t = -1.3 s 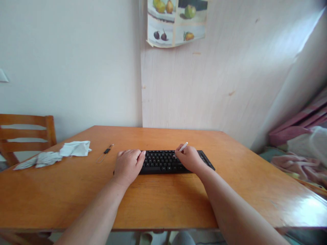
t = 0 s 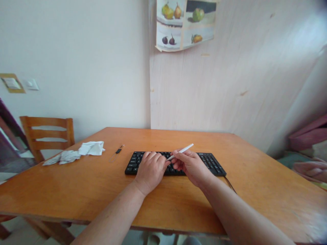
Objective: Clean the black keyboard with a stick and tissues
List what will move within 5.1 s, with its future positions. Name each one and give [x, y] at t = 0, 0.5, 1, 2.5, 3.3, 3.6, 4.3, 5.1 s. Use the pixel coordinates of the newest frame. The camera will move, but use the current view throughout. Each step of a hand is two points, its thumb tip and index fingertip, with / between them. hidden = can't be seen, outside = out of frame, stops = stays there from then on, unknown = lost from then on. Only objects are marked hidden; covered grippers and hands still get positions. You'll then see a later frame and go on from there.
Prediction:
thin white cleaning brush: [179, 154] [190, 147] [179, 153] [187, 151] [187, 153] [190, 151] [188, 152] [182, 154]
left hand: [169, 163]/[164, 166] [163, 159]/[160, 162] [171, 166]/[168, 160] [161, 159]/[157, 165] stops
right hand: [174, 152]/[173, 157] [187, 143]/[186, 147] [175, 149]/[176, 158] [181, 152]/[180, 154] [184, 155]/[185, 161] [186, 151]/[186, 157] [185, 152]/[184, 158] [176, 155]/[176, 156]

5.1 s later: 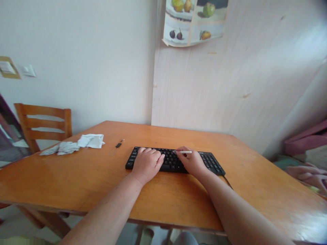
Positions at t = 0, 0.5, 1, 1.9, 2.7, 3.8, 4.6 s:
left hand: [163, 156]/[158, 162] [163, 156]/[158, 162] [164, 155]/[159, 161] [163, 154]/[159, 158] [156, 132]/[153, 140] [151, 133]/[148, 142] [151, 133]/[149, 142]
right hand: [177, 152]/[176, 153] [181, 154]/[182, 158] [183, 153]/[183, 159] [184, 153]/[185, 159] [182, 153]/[182, 158] [178, 156]/[180, 163] [178, 156]/[179, 165]

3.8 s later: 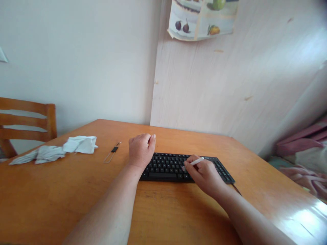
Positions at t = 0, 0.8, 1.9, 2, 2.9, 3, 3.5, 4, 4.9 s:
thin white cleaning brush: [193, 163] [193, 165] [197, 160] [192, 162] [197, 159] [200, 158] [203, 153] [197, 154] [207, 151]
left hand: [154, 137]/[150, 147] [155, 137]/[151, 146] [153, 135]/[149, 145] [153, 135]/[149, 146] [161, 140]/[156, 150] [162, 141]/[156, 150] [171, 144]/[169, 149] [186, 155]/[184, 168] [148, 134]/[147, 142]
right hand: [187, 164]/[189, 171] [186, 164]/[188, 174] [189, 159]/[189, 166] [185, 161]/[185, 166] [195, 162]/[195, 164] [197, 161]/[196, 164] [198, 151]/[200, 155] [195, 152]/[193, 155] [204, 146]/[205, 152]

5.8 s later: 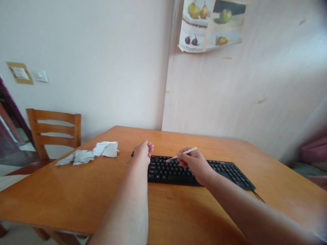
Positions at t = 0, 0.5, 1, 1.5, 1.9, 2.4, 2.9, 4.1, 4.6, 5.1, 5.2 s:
thin white cleaning brush: [181, 154] [164, 153] [168, 155] [185, 157] [200, 158] [213, 158] [225, 153] [205, 152] [172, 160] [165, 162] [169, 162]
left hand: [147, 141]/[151, 144] [146, 141]/[150, 144] [147, 141]/[151, 144] [149, 140]/[152, 144] [150, 140]/[152, 144] [150, 140]/[153, 143] [155, 138]/[157, 142] [157, 135]/[158, 140] [145, 136]/[146, 141] stops
right hand: [177, 153]/[180, 155] [158, 153]/[160, 155] [165, 155]/[167, 157] [182, 156]/[183, 158] [196, 157]/[198, 160] [211, 158]/[212, 161] [222, 153]/[223, 156] [204, 147]/[205, 152] [169, 157]/[172, 159] [161, 161]/[163, 162] [165, 161]/[167, 163]

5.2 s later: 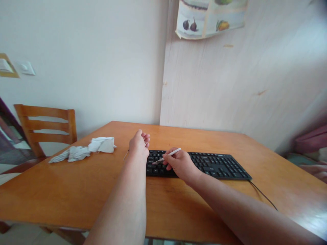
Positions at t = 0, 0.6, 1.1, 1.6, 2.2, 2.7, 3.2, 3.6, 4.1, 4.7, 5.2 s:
thin white cleaning brush: [167, 157] [185, 157] [201, 157] [211, 156] [220, 155] [209, 151] [207, 149] [200, 152] [170, 158] [167, 161] [188, 161]
left hand: [142, 130]/[144, 135] [147, 130]/[148, 135] [151, 130]/[152, 135] [154, 131]/[155, 135] [163, 131]/[163, 138] [187, 143]/[186, 151] [194, 149]/[187, 161] [155, 128]/[155, 134] [141, 129]/[144, 132] [142, 129]/[144, 132] [147, 129]/[149, 133]
right hand: [163, 155]/[165, 157] [182, 155]/[185, 158] [198, 154]/[200, 157] [209, 153]/[211, 158] [219, 152]/[220, 156] [209, 146]/[209, 151] [210, 143]/[210, 149] [202, 148]/[201, 153] [168, 155]/[170, 158] [164, 160]/[166, 161] [185, 158]/[187, 161]

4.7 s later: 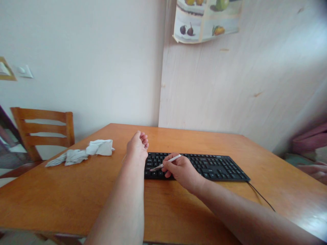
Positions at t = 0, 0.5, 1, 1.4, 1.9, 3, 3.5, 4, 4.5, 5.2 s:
thin white cleaning brush: [166, 163] [186, 163] [199, 161] [206, 159] [213, 158] [218, 152] [206, 152] [212, 146] [206, 149] [202, 149]
left hand: [141, 131]/[143, 135] [146, 131]/[147, 135] [154, 132]/[155, 136] [162, 135]/[162, 139] [169, 137]/[166, 143] [177, 141]/[174, 148] [195, 151]/[195, 162] [190, 148]/[186, 163] [178, 137]/[186, 149] [190, 148]/[192, 159]
right hand: [162, 162]/[164, 164] [184, 160]/[185, 163] [197, 159]/[198, 161] [205, 158]/[206, 161] [212, 156]/[217, 161] [216, 149]/[219, 152] [207, 144]/[207, 152] [214, 140]/[214, 147] [210, 143]/[206, 146] [204, 145]/[202, 154]

